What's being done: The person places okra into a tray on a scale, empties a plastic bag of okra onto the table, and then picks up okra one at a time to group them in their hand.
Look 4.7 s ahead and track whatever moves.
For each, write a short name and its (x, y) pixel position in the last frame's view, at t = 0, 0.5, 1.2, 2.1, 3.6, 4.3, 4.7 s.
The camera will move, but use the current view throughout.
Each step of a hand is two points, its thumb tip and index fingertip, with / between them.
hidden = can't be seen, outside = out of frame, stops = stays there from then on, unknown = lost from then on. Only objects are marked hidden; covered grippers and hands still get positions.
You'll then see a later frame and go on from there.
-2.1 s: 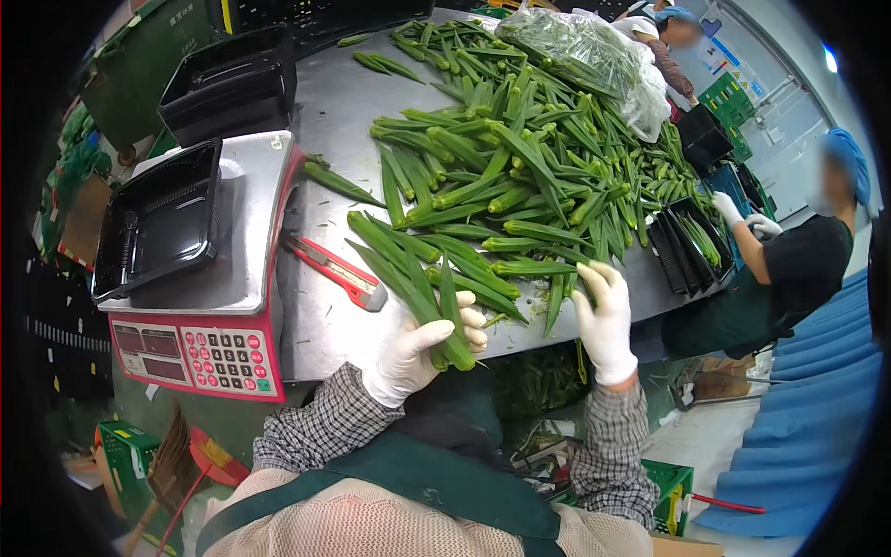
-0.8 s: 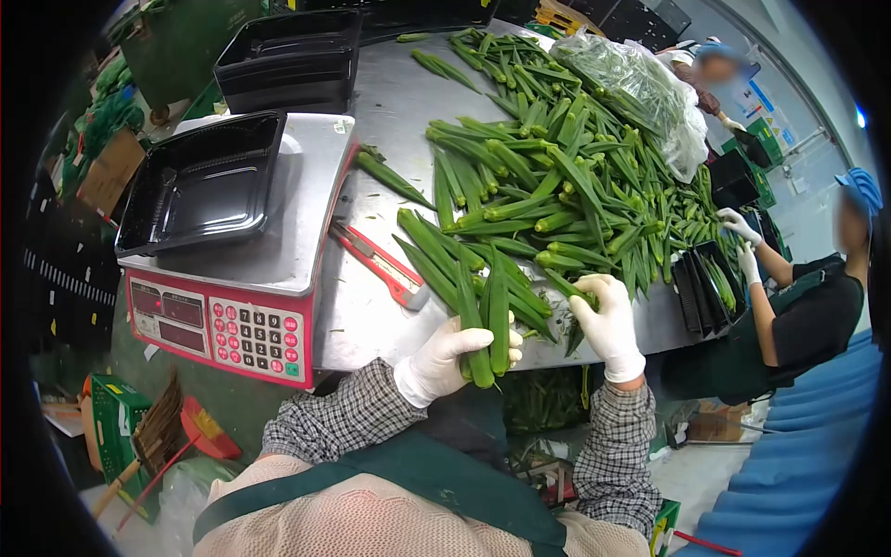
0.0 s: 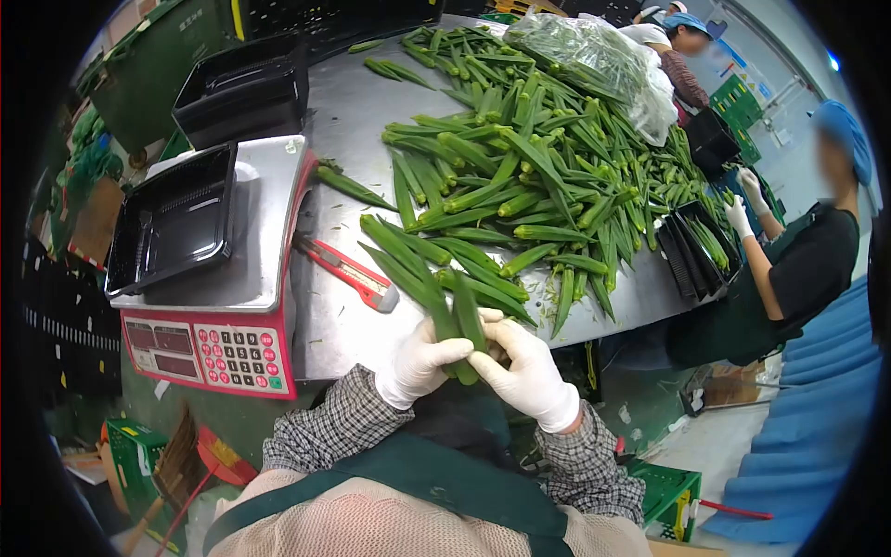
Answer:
bunch of okra: (454, 323) (455, 321) (452, 319) (449, 317) (395, 319) stops
okra pod: (578, 262) (582, 263) (544, 284) (463, 315) hidden hidden hidden
okra pod: hidden hidden hidden hidden (464, 295) (472, 295) (482, 281)
left hand: (465, 342)/(489, 313) (466, 334)/(482, 316) (465, 324)/(483, 297) (456, 315)/(474, 299) (402, 327)/(428, 297) (399, 328)/(430, 298) (406, 331)/(437, 298)
right hand: (480, 363)/(483, 333) (606, 295)/(611, 278) (560, 308)/(542, 306) (521, 260)/(513, 245) (519, 307)/(518, 291) (536, 307)/(528, 306) (582, 341)/(583, 326)

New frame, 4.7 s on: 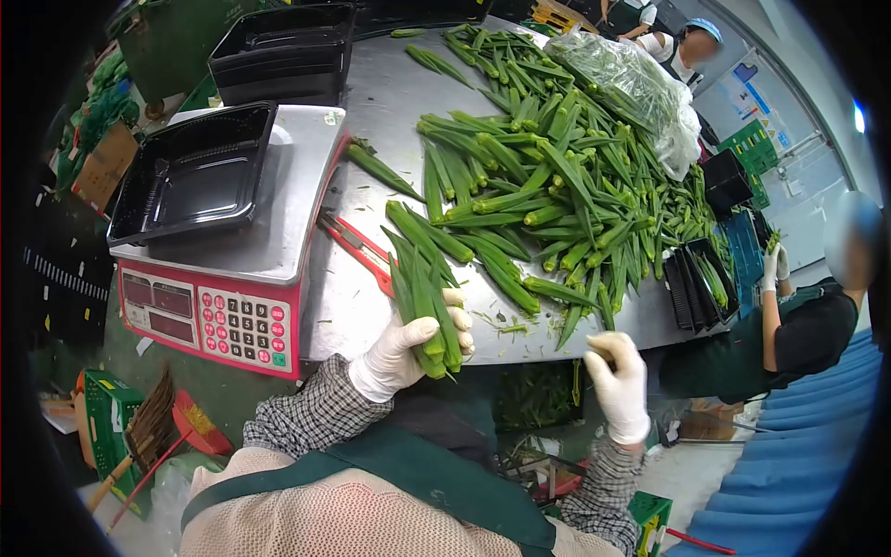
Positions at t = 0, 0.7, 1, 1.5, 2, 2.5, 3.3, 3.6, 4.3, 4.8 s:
bunch of okra: (425, 309) (427, 310) (427, 313) (433, 317) (432, 318) (385, 322) (190, 177) (187, 186) stops
bunch of okra: hidden hidden hidden hidden hidden hidden hidden hidden (397, 265) (407, 284)
okra pod: (510, 285) (522, 278) (528, 295) (471, 305) (469, 307) (394, 332) hidden hidden hidden hidden
left hand: (430, 324)/(460, 296) (431, 324)/(459, 295) (432, 324)/(460, 295) (438, 342)/(466, 312) (441, 352)/(463, 316) (387, 377)/(414, 306) (171, 183)/(186, 94) (341, 385)/(353, 303) (418, 300)/(427, 278) (396, 290)/(431, 273)
right hand: (590, 356)/(593, 342) (544, 310)/(523, 305) (546, 326)/(550, 309) (492, 338)/(468, 337) (474, 321)/(488, 299) (530, 333)/(534, 319) (456, 286)/(467, 275) (450, 275)/(463, 275) (486, 308)/(500, 274) (470, 304)/(475, 289)

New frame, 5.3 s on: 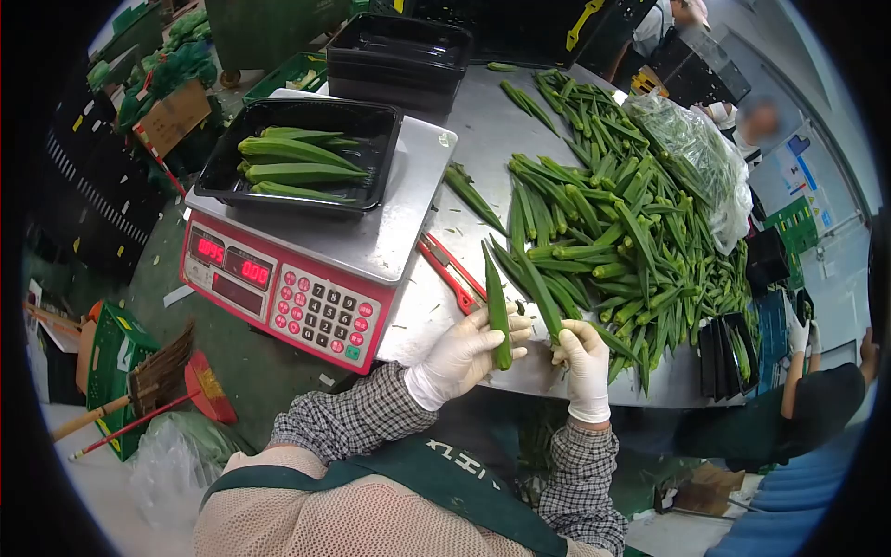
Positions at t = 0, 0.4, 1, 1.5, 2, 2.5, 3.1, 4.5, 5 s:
bunch of okra: (497, 309) (500, 310) (505, 336) (478, 323) (478, 322) (484, 327) (486, 328) (537, 343) (539, 344)
okra pod: (540, 292) (541, 302) (524, 329) hidden hidden hidden hidden hidden hidden
okra pod: hidden (512, 267) (512, 267) (512, 267) (537, 289) (493, 325) (494, 331) (539, 350) (542, 350)
okra pod: (473, 198) (473, 198) (473, 198) (473, 198) (473, 198) (472, 197) (555, 321) (551, 333) (553, 333)
left hand: (500, 334)/(514, 307) (508, 335)/(519, 311) (520, 367)/(535, 346) (502, 334)/(518, 325) (503, 325)/(521, 317) (498, 325)/(517, 323) (500, 325)/(519, 325) (536, 323)/(562, 330) (541, 329)/(564, 334)
right hand: (562, 331)/(557, 325) (565, 341)/(556, 333) (528, 343)/(535, 325) (544, 314)/(552, 296) (550, 328)/(540, 320) (491, 220)/(499, 210) (592, 328)/(599, 326) (645, 330)/(645, 312) (636, 354)/(639, 326)

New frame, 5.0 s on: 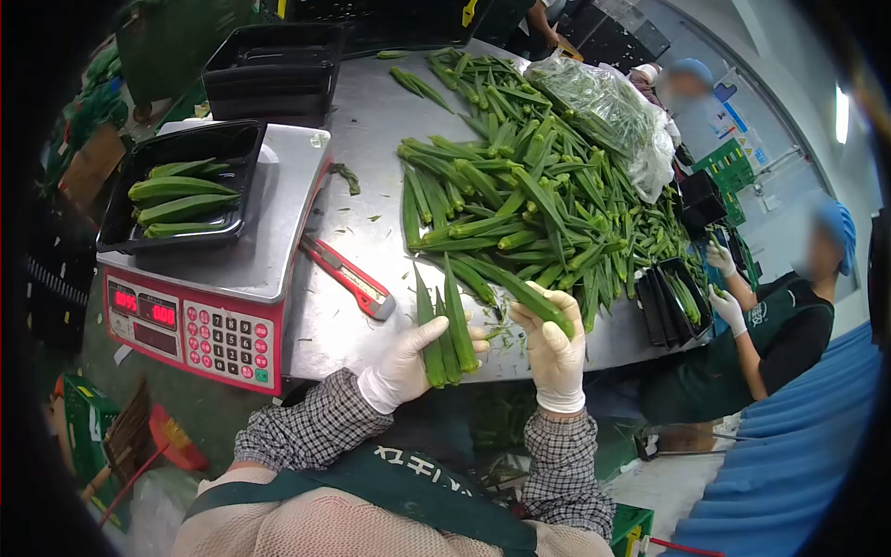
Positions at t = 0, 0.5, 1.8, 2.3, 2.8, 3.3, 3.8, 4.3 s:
bunch of okra: (444, 331) (442, 332) (447, 333) (461, 349) (460, 342) (462, 345) (467, 341) (465, 335)
okra pod: (536, 301) (464, 320) (458, 321) (477, 339) hidden hidden hidden hidden
okra pod: hidden hidden (562, 353) (489, 367) (478, 355) (477, 358) hidden hidden
okra pod: hidden hidden hidden hidden hidden hidden (577, 311) (605, 326)
left hand: (441, 316)/(472, 316) (457, 338)/(470, 318) (453, 337)/(465, 315) (468, 366)/(488, 342) (471, 371)/(483, 348) (473, 372)/(484, 358) (467, 367)/(477, 348) (461, 353)/(473, 335)
right hand: (549, 326)/(550, 295) (484, 329)/(481, 317) (599, 351)/(596, 351) (504, 313)/(501, 326) (488, 337)/(491, 334) (513, 336)/(516, 334) (564, 337)/(569, 336) (614, 345)/(618, 341)

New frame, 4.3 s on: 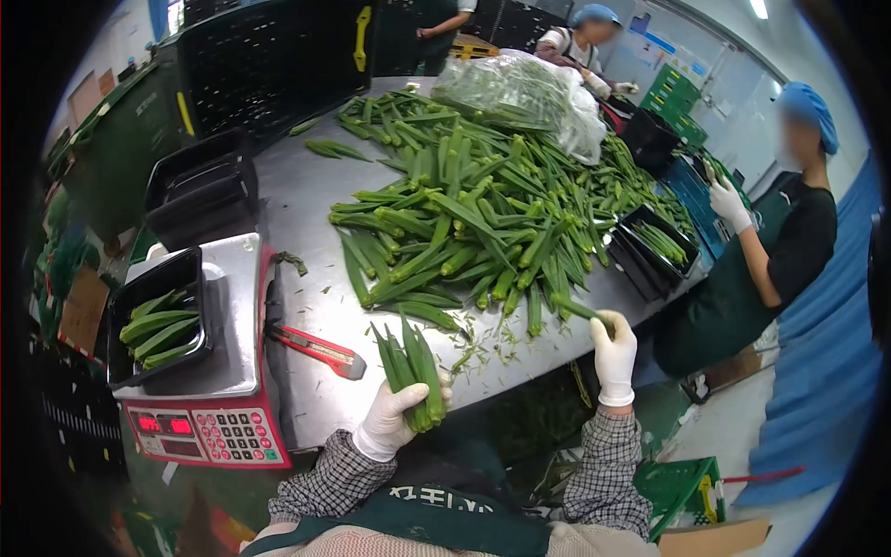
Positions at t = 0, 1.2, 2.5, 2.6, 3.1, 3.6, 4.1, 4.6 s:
bunch of okra: (412, 373) (239, 473) (130, 344) (137, 337) (119, 338) stops
okra pod: hidden hidden hidden hidden (142, 271) (74, 252) (142, 269) (62, 280)
left hand: (422, 388)/(433, 367) (292, 491)/(275, 419) (138, 344)/(133, 302) (147, 341)/(144, 303) (133, 303)/(129, 283) (82, 292)/(79, 280) (132, 315)/(131, 294) (75, 314)/(77, 310)
right hand: (591, 323)/(594, 318) (514, 358)/(507, 349) (552, 343)/(546, 335) (547, 346)/(543, 335) (536, 352)/(530, 351) (537, 341)/(535, 343) (526, 343)/(524, 344) (318, 316)/(314, 310)

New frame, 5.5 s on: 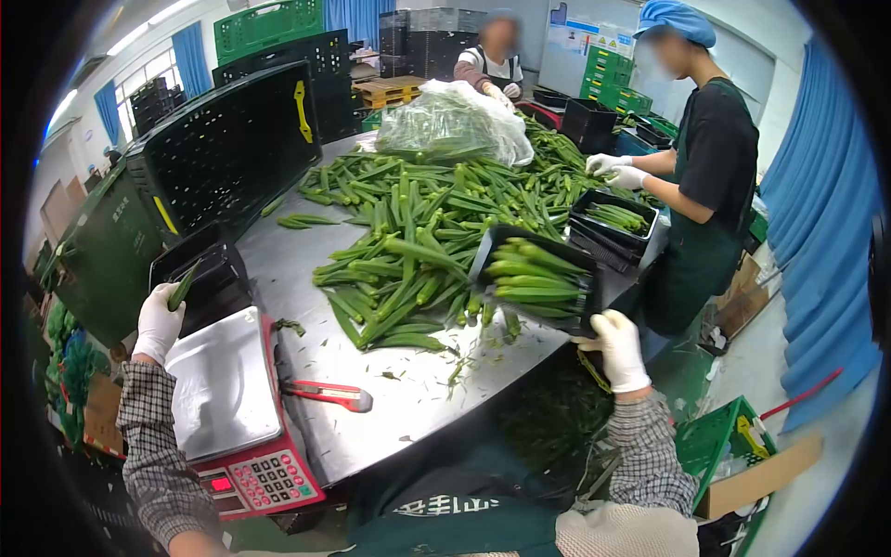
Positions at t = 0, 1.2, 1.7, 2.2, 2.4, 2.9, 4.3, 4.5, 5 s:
black plastic tray: (536, 278) (590, 267) stops
black plastic tray: (195, 267) (170, 333) (198, 360) (194, 367) stops
bunch of okra: (536, 278) (589, 267) stops
bunch of okra: (537, 272) (590, 263) stops
okra pod: (182, 287) (159, 367) (192, 375) (199, 368) stops
okra pod: hidden (439, 257) (439, 257) (439, 257) (441, 251) (454, 379) (361, 397) stops
left hand: (179, 304)/(179, 291) (155, 377)/(148, 368) (186, 391)/(173, 368) (435, 454)/(434, 444) (428, 457)/(429, 450) (392, 426)/(399, 423) (379, 389)/(383, 395) (373, 389)/(385, 389) (374, 390)/(392, 379)
right hand: (592, 317)/(592, 328) (572, 338)/(573, 327) (501, 343)/(499, 332) (465, 294)/(468, 278) (470, 268)/(471, 258) (492, 375)/(485, 367) (458, 353)/(456, 345) (448, 343)/(449, 336) (414, 321)/(416, 335)

